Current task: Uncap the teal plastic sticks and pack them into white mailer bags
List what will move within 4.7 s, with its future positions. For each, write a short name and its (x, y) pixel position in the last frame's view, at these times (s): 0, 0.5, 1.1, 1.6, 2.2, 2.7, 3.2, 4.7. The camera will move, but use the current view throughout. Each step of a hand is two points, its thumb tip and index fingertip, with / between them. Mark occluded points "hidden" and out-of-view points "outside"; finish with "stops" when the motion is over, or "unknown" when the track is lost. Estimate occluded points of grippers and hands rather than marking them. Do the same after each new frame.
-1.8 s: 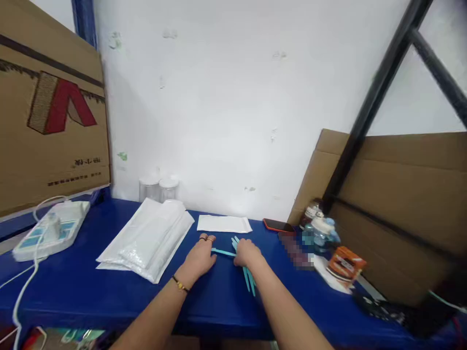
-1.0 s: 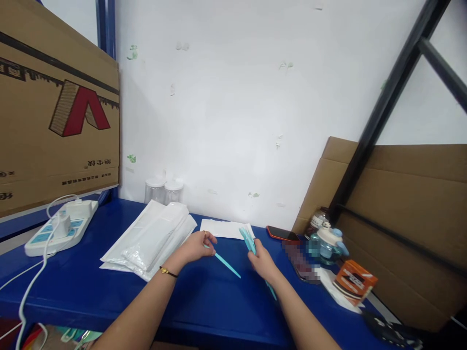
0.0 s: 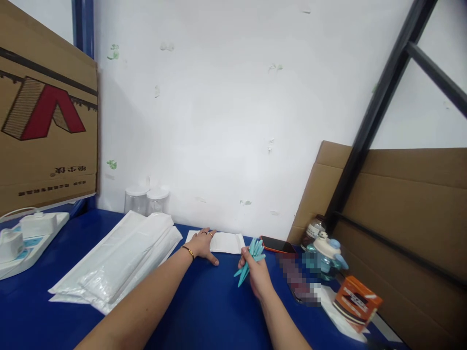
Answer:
white bubble mailer: (218, 242) (228, 249) (236, 245) (242, 265) (237, 267) (233, 256) (232, 252) (263, 280)
bunch of teal plastic sticks: (250, 260) (284, 250) (277, 229) (257, 217) (253, 220) (239, 221) hidden hidden
left hand: (216, 267)/(216, 231) (220, 259)/(224, 242) (231, 258)/(231, 240) (242, 271)/(245, 247) (239, 264)/(239, 255) (234, 253)/(235, 247) (232, 247)/(233, 237) (258, 280)/(259, 275)
right hand: (246, 247)/(245, 251) (283, 237)/(278, 245) (269, 219)/(265, 226) (246, 218)/(246, 230) (245, 226)/(242, 217) (245, 218)/(240, 221) (254, 217)/(244, 213) (274, 225)/(272, 239)

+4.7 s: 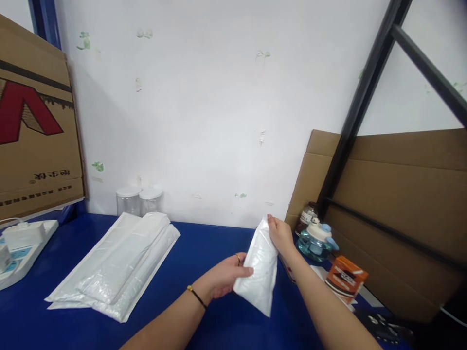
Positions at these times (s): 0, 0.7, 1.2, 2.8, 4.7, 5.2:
white bubble mailer: (260, 267) (272, 286) (268, 285) (272, 272) stops
white bubble mailer: (125, 257) (132, 248) (132, 240) (219, 258) (207, 223) (200, 214)
left hand: (255, 268)/(255, 263) (152, 245)/(148, 231) (136, 248)/(136, 222) (193, 266)/(216, 252) (208, 219)/(218, 224) (189, 225)/(203, 210)
right hand: (268, 215)/(266, 228) (246, 254)/(248, 240) (246, 246)/(248, 235) (246, 233)/(247, 238) (267, 226)/(271, 233) (267, 225)/(271, 233)

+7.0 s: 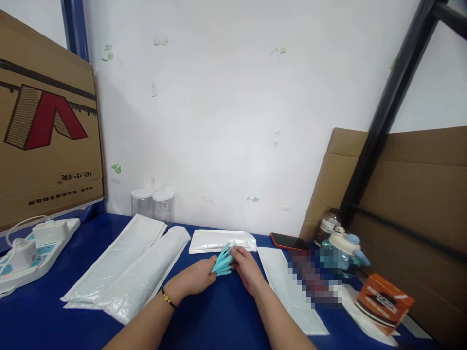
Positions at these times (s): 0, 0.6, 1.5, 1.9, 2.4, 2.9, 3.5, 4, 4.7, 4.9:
bunch of teal plastic sticks: (222, 262) (213, 264) (205, 263) stops
teal plastic stick: hidden (251, 243) (234, 259) (235, 298) (225, 303) stops
teal plastic stick: hidden hidden (228, 278) (228, 278) (221, 278) (232, 263) (224, 293) stops
teal plastic stick: hidden hidden hidden hidden hidden hidden hidden (216, 265) (231, 283) (231, 290)
left hand: (216, 275)/(217, 273) (207, 275)/(209, 272) (228, 269)/(227, 278) (224, 314)/(229, 303) (211, 277)/(214, 275) (227, 269)/(224, 271) (210, 271)/(210, 263) (206, 271)/(208, 265) (222, 288)/(221, 289) (222, 288)/(221, 284)
right hand: (232, 249)/(228, 253) (267, 236)/(267, 239) (252, 240)/(252, 245) (254, 265)/(258, 267) (233, 280)/(235, 275) (250, 245)/(249, 248) (249, 265)/(247, 264) (229, 261)/(230, 259) (252, 262)/(257, 266) (252, 274)/(254, 273)

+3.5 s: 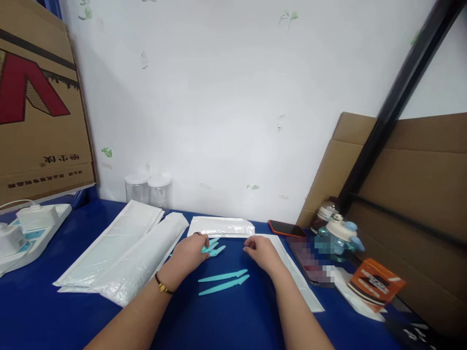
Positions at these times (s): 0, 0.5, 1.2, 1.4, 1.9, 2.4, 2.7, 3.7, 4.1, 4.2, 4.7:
teal plastic stick: hidden (214, 250) (230, 267) (230, 274) (220, 275) (220, 275) (220, 275) (220, 275) (220, 275) (220, 275) hidden
teal plastic stick: hidden hidden hidden hidden (207, 244) (210, 239) (220, 248) (219, 270) (219, 270) (219, 270) hidden
teal plastic stick: hidden hidden hidden hidden hidden hidden hidden hidden (211, 250) (219, 247) (231, 271)
left hand: (209, 256)/(209, 248) (205, 255)/(207, 250) (222, 272)/(220, 272) (221, 272)/(220, 267) (199, 254)/(201, 246) (204, 240)/(201, 246) (220, 246)/(215, 252) (200, 251)/(201, 248) (206, 250)/(207, 252) (214, 247)/(213, 249) (226, 273)/(225, 273)
right hand: (247, 250)/(246, 249) (228, 246)/(228, 245) (251, 248)/(256, 251) (251, 259)/(253, 258) (243, 248)/(243, 250) (235, 244)/(235, 245) (239, 231)/(237, 234) (244, 247)/(243, 247) (236, 247)/(236, 248) (229, 246)/(229, 246) (257, 240)/(259, 245)

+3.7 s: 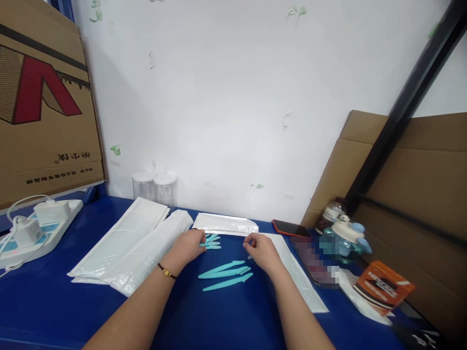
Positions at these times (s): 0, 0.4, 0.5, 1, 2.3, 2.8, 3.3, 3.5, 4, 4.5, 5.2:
teal plastic stick: hidden (215, 248) (223, 244) (235, 268) hidden hidden hidden hidden hidden hidden hidden
teal plastic stick: hidden hidden hidden hidden (232, 243) (219, 267) (219, 267) (219, 267) (219, 267) hidden hidden
teal plastic stick: hidden hidden hidden hidden hidden hidden hidden (211, 236) (232, 244) (218, 266) hidden
teal plastic stick: hidden hidden hidden hidden hidden hidden hidden hidden hidden (212, 243) (229, 242)
left hand: (204, 248)/(205, 245) (210, 247)/(211, 249) (218, 245)/(217, 246) (230, 270)/(228, 270) (227, 245)/(226, 250) (214, 253)/(215, 252) (206, 243)/(206, 242) (206, 237)/(204, 240) (227, 249)/(225, 253) (209, 247)/(209, 242) (227, 241)/(224, 247)
right hand: (247, 245)/(246, 245) (240, 245)/(239, 246) (232, 244)/(233, 244) (260, 239)/(263, 244) (251, 228)/(249, 232) (255, 248)/(260, 253) (254, 239)/(255, 245) (251, 238)/(253, 244) (255, 226)/(252, 229) (254, 245)/(256, 248) (246, 229)/(244, 232)

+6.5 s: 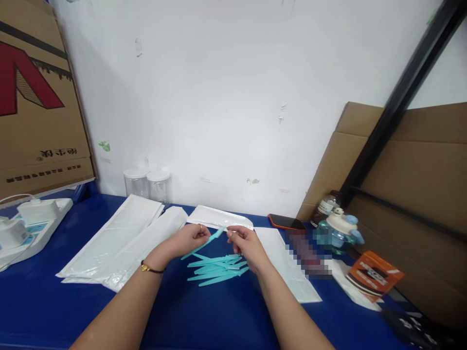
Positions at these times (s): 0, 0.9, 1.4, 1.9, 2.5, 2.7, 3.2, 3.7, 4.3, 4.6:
teal plastic stick: (209, 240) (225, 260) hidden hidden hidden hidden hidden hidden hidden hidden
teal plastic stick: hidden hidden (228, 257) (226, 250) (225, 249) (225, 249) (227, 249) (218, 242) stops
small clear plastic cap: hidden hidden hidden (245, 251) (242, 249) (241, 250) (235, 250) (225, 241) stops
left hand: (205, 240)/(204, 244) (222, 255)/(225, 249) (219, 259)/(221, 257) (221, 249)/(220, 253) (219, 248)/(219, 251) (219, 248)/(219, 251) (222, 249)/(221, 252) (213, 240)/(214, 240) (219, 258)/(217, 257) (219, 254)/(218, 252)
right hand: (232, 232)/(231, 232) (255, 245)/(253, 247) (256, 269)/(247, 261) (252, 260)/(249, 258) (242, 251)/(242, 251) (242, 252)/(242, 252) (237, 252)/(238, 251) (259, 248)/(260, 248) (260, 261)/(262, 258) (249, 241)/(252, 240)

